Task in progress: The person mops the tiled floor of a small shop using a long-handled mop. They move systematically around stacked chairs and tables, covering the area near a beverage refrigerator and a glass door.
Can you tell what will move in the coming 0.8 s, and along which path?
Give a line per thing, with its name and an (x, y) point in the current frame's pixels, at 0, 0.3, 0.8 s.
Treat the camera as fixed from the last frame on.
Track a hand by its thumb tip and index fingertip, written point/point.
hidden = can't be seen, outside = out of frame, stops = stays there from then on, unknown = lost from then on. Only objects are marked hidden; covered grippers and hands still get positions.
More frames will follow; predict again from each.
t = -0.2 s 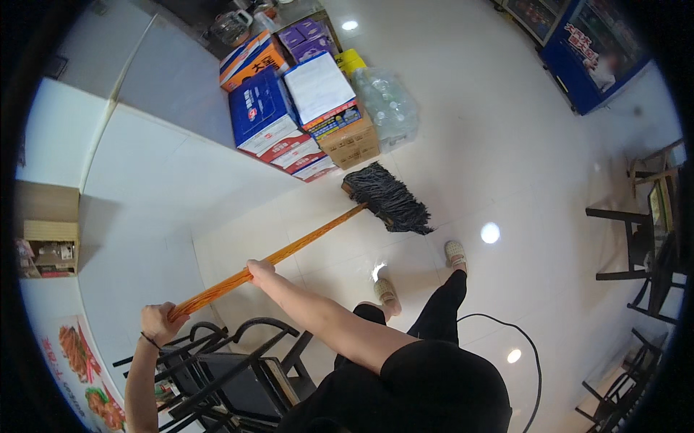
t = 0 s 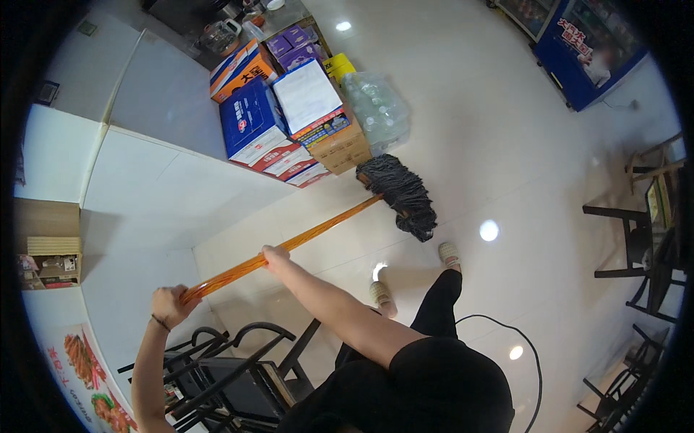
string mop with orange handle: (330, 223) (387, 191) (468, 173)
left hand: (200, 299)/(188, 294) (268, 272)/(254, 269) (477, 292)/(467, 296)
right hand: (265, 249)/(270, 249) (324, 219)/(325, 219) (453, 217)/(456, 218)

